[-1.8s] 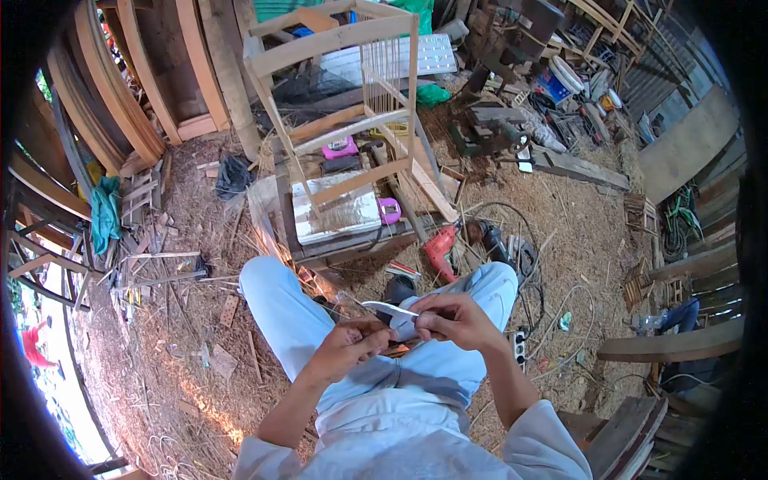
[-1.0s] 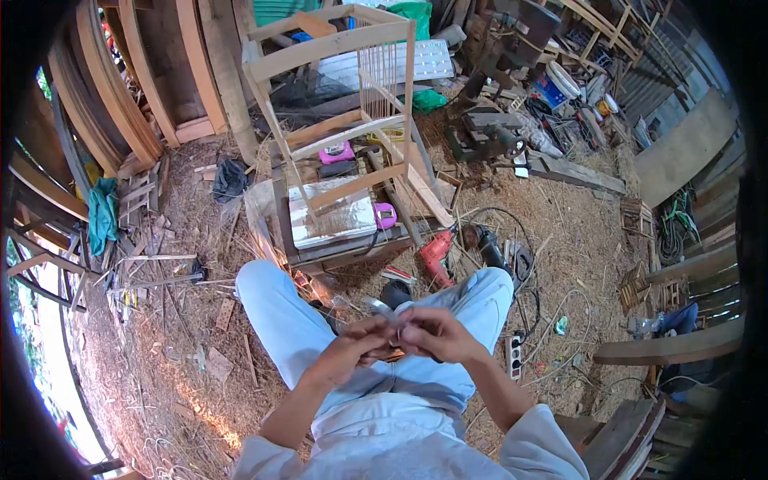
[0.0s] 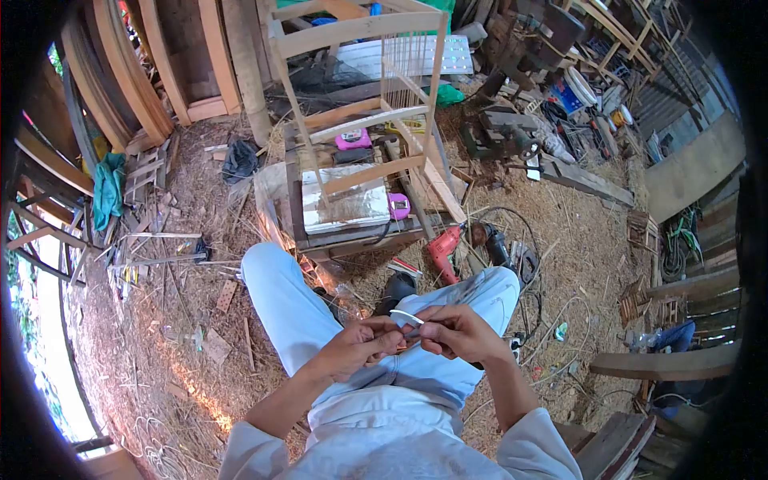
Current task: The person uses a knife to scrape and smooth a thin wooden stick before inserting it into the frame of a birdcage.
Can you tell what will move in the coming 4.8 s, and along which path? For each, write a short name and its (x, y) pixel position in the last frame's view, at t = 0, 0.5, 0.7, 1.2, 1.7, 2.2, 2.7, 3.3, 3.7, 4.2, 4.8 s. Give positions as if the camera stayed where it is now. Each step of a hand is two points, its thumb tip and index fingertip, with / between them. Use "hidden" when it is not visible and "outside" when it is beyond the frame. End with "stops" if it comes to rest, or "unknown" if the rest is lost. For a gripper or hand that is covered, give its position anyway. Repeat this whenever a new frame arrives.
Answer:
black-handled knife: (420, 323) (477, 336) (420, 312) (492, 285) (481, 300) (431, 307) (416, 313) (483, 300) (431, 310) (445, 293) (451, 293)
thin wooden stick: (408, 332) (395, 297) (399, 318) (425, 295) (422, 301) (404, 310) (403, 314) (424, 296) (414, 305) (411, 295) (417, 259)
left hand: (399, 330)/(404, 338) (369, 321)/(369, 325) (390, 322)/(391, 327) (369, 324)/(370, 326) (380, 328)/(378, 324) (386, 322)/(387, 315) (394, 325)/(393, 318) (373, 317)/(379, 311) (387, 316)/(395, 309) (369, 310)/(378, 307) (398, 233)/(398, 234)
right hand: (422, 326)/(408, 328) (463, 309)/(439, 288) (415, 305)/(394, 301) (491, 265)/(474, 254) (476, 267)/(460, 277) (429, 292)/(410, 304) (413, 306)/(396, 312) (483, 267)/(461, 269) (425, 297)/(417, 311) (442, 278)/(426, 285) (437, 272)/(439, 258)

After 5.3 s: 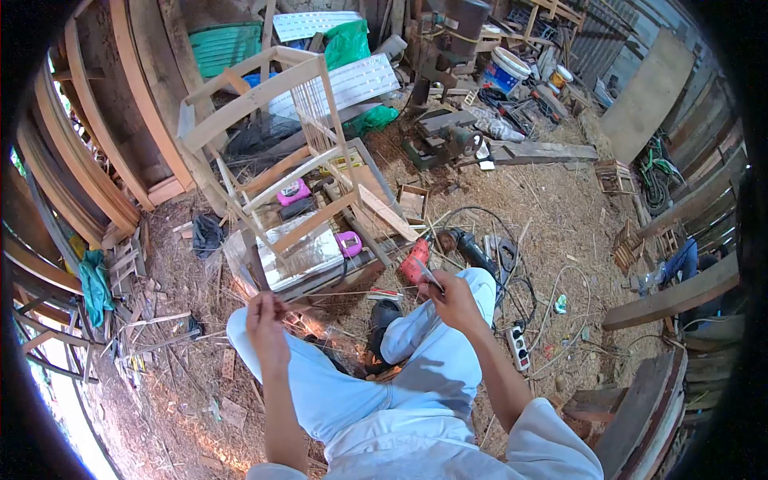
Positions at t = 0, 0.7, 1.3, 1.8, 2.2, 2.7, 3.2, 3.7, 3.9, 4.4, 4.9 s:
black-handled knife: (437, 286) (421, 272) (401, 323) (399, 305) (446, 279) (377, 317) (416, 322) (385, 320) (406, 305) (386, 319) (365, 321)
thin wooden stick: (348, 294) (363, 291) (361, 285) (384, 324) (389, 318) (366, 318) (372, 315) (374, 328) (374, 324) (359, 319) (363, 327)
left hand: (268, 296)/(274, 294) (323, 324)/(320, 313) (342, 318)/(346, 313) (362, 344)/(362, 336) (334, 348)/(335, 343) (357, 328)/(356, 321) (347, 336)/(346, 330) (357, 338)/(358, 331) (350, 341)/(352, 334) (347, 327)/(347, 320) (354, 324)/(358, 316)
right hand: (426, 285)/(424, 281) (418, 258)/(410, 239) (389, 299)/(379, 279) (397, 302)/(389, 314) (444, 258)/(425, 267) (377, 313)/(363, 309) (400, 301)/(383, 287) (382, 317)/(374, 324) (399, 301)/(391, 307) (379, 308)/(364, 296) (372, 322)/(371, 325)

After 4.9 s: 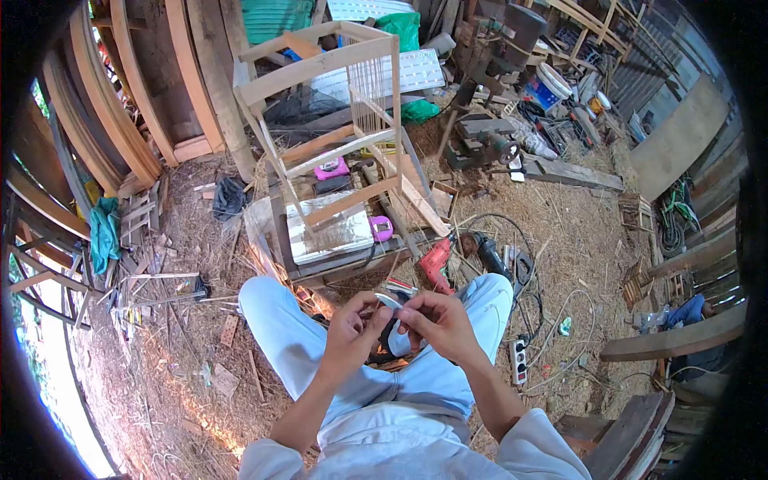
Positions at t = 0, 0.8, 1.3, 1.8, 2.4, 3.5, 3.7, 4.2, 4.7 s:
black-handled knife: (397, 306) (396, 297) (395, 310) (426, 254) (393, 300) (404, 305) (436, 262) (407, 310) (404, 318)
thin wooden stick: (395, 312) (334, 238) (424, 275) (421, 278) (418, 270) (419, 289) (423, 293) (413, 307) (410, 311)
left hand: (388, 307)/(392, 300) (341, 282)/(349, 270) (398, 315)/(405, 316) (399, 312)/(406, 321) (394, 306)/(398, 317) (400, 323)/(407, 298) (402, 332)/(409, 305) (390, 336)/(408, 309) (386, 328)/(404, 300)
right hand: (405, 307)/(402, 311) (404, 324)/(402, 307) (406, 305)/(412, 300) (442, 264)/(445, 262) (413, 290)/(417, 286) (428, 286)/(431, 289) (451, 265)/(456, 266) (429, 294)/(435, 290) (434, 290)/(437, 292)

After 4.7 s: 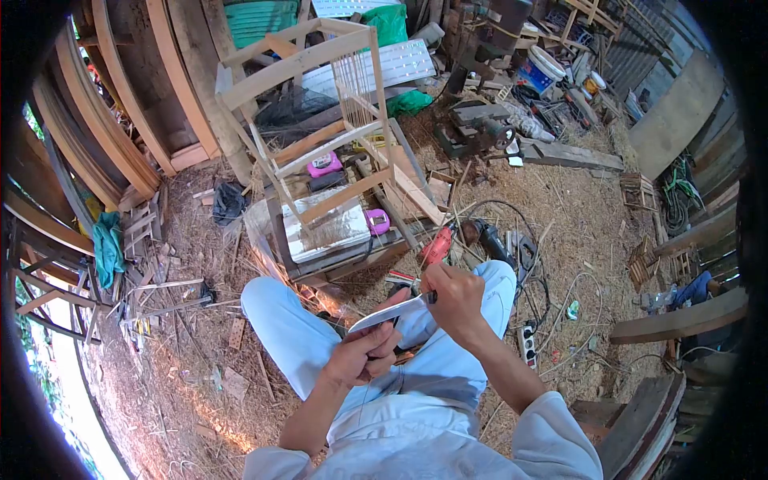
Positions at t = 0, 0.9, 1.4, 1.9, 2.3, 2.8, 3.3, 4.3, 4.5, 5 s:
black-handled knife: (402, 310) (401, 312) (393, 323) (391, 310) (436, 252) (400, 287) (453, 249) (454, 233) (430, 262) (485, 217)
thin wooden stick: (406, 302) (412, 296) (400, 302) (414, 285) (419, 287) (419, 270) (398, 264) (396, 288) (398, 289) (414, 279)
left hand: (382, 321)/(400, 292) (393, 329)/(403, 299) (397, 329)/(402, 292) (398, 313)/(404, 285) (397, 329)/(408, 300) (398, 302)/(404, 305) (382, 301)/(388, 275) (375, 312)/(382, 299) (382, 312)/(387, 301) (383, 319)/(384, 312)
right hand: (430, 281)/(433, 282) (423, 295)/(425, 288) (414, 307)/(414, 301) (423, 284)/(424, 284) (450, 258)/(456, 255) (421, 278)/(427, 271) (450, 249)/(452, 247) (438, 249)/(441, 253) (419, 269)/(425, 270) (435, 232)/(441, 242)

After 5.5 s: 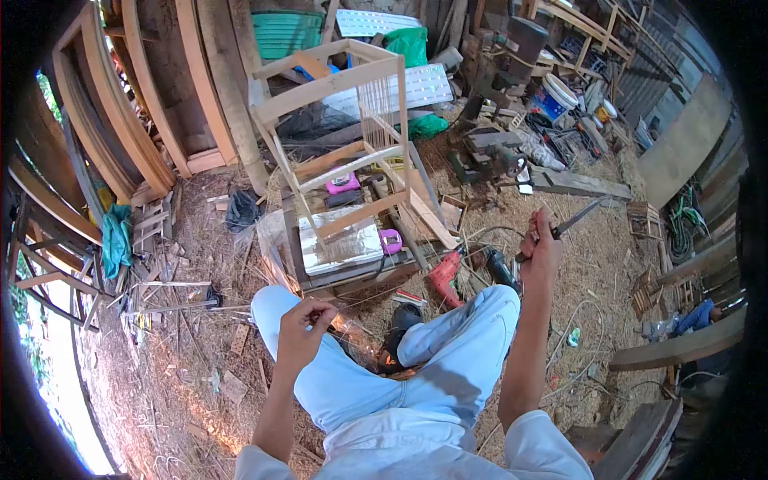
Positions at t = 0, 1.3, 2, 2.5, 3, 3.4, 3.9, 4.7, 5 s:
black-handled knife: (568, 223) (492, 243) (397, 278) (395, 250) (415, 300) (422, 289) (416, 296) (438, 67) (442, 53)
thin wooden stick: (420, 276) (383, 272) (350, 291) (371, 264) (388, 298) (376, 290) (357, 280) (318, 91) (321, 83)
left hand: (333, 309)/(332, 306) (305, 287)/(302, 284) (328, 283)/(308, 268) (348, 268)/(351, 265) (371, 287)/(376, 280) (352, 283)/(341, 265) (329, 242)/(320, 221) (242, 124)/(239, 128) (242, 116)/(239, 120)
right hand: (539, 207)/(535, 217) (466, 253)/(461, 256) (377, 275)/(375, 283) (389, 254)/(396, 256) (395, 316)/(394, 312) (400, 303)/(397, 300) (393, 313)/(390, 313) (395, 63)/(399, 64) (399, 55)/(399, 57)

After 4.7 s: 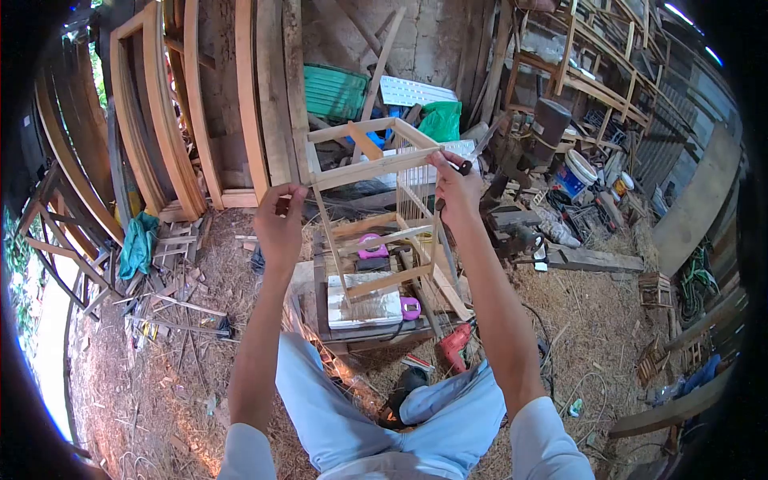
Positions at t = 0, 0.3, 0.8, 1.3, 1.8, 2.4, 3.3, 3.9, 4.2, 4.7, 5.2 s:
black-handled knife: (472, 158) (477, 147) (474, 151) (454, 113) (418, 104) (443, 115) (496, 205) (470, 234) (501, 206) (451, 210) (442, 217)
thin wooden stick: (370, 169) (373, 163) (375, 159) (363, 136) (363, 140) (369, 147) (390, 175) (373, 214) (373, 227) (363, 232) (381, 242)
wooden birdcage frame: (377, 210) (377, 210) (377, 210) (377, 210) (377, 210) (381, 209) (388, 185) (379, 208) (372, 212) (374, 238) (365, 243)
left hand: (301, 187)/(297, 189) (301, 179)/(297, 181) (307, 169)/(303, 168) (299, 147)/(299, 144) (305, 151)/(307, 146) (301, 152)/(307, 149) (331, 149)/(336, 148) (318, 194)/(324, 187) (309, 204)/(294, 174) (327, 231)/(308, 206) (352, 259)/(349, 229)
right hand: (437, 152)/(439, 152) (441, 145)/(440, 146) (444, 148)/(442, 147) (429, 127)/(428, 126) (425, 127)/(436, 125) (431, 143)/(432, 137) (454, 216)/(461, 200) (459, 258)/(452, 250) (466, 219)/(457, 214) (414, 207)/(415, 214) (407, 223)/(409, 230)

